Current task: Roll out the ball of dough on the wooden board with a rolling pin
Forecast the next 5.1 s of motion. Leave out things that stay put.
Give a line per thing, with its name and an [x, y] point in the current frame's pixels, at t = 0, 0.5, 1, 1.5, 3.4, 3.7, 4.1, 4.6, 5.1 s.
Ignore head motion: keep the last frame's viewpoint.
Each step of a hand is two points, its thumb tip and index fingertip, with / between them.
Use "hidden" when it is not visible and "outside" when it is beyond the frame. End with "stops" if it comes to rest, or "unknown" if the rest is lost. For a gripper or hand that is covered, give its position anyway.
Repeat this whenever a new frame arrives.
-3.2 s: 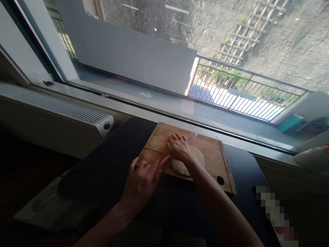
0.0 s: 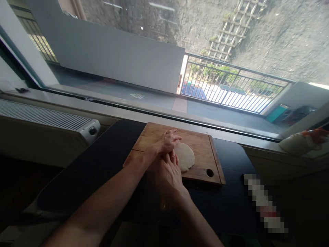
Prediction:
wooden rolling pin: [168, 161] [181, 160] [175, 166] [186, 168] hidden [227, 205] [235, 194] [229, 195] [225, 195]
right hand: [160, 172]/[159, 155] [192, 200]/[182, 184] [176, 211]/[168, 199] [194, 210]/[183, 195] unknown

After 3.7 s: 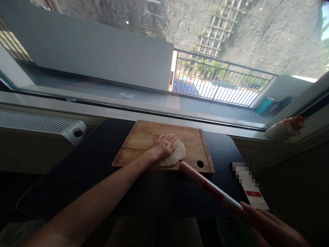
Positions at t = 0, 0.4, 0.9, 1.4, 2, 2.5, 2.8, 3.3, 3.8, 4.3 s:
wooden rolling pin: [212, 189] [220, 180] [216, 181] [212, 182] [208, 178] [204, 180] [181, 160] [182, 147] [183, 146] [178, 144]
left hand: [176, 145]/[177, 137] [179, 164]/[181, 150] [182, 158]/[181, 145] [173, 158]/[176, 149] [175, 158]/[178, 147] [167, 146]/[169, 138] [169, 140]/[171, 133] [177, 135]/[175, 132] [178, 133]/[175, 135] [169, 136]/[168, 134]
right hand: [244, 225]/[234, 201] [246, 211]/[239, 194] [240, 212]/[235, 193] [241, 214]/[235, 195] [234, 208]/[230, 190] [230, 210]/[226, 193] [199, 171]/[195, 164] [198, 152]/[197, 147] [196, 144]/[198, 141] [191, 136]/[191, 134]

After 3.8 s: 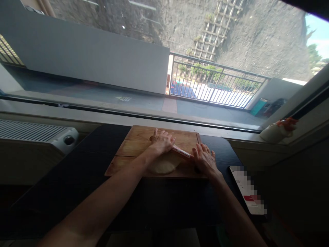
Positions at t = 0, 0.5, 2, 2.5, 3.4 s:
wooden rolling pin: [181, 152] [176, 150] [162, 153] [161, 154] [160, 157]
left hand: [176, 138]/[173, 141] [167, 143]/[165, 140] [154, 161]/[158, 150] [154, 163]/[156, 151] [157, 180]/[162, 166]
right hand: [195, 150]/[197, 146] [189, 142]/[189, 139] [171, 131]/[170, 132] [165, 131]/[164, 129] [155, 131]/[154, 128]

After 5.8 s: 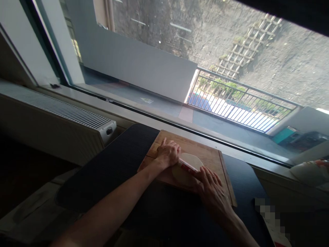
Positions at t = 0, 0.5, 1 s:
wooden rolling pin: [187, 167] [188, 168] [193, 156]
left hand: [182, 147]/[180, 148] [177, 154]/[177, 148] unknown
right hand: [195, 181]/[197, 165] [202, 190]/[204, 173] [207, 158]/[204, 160]

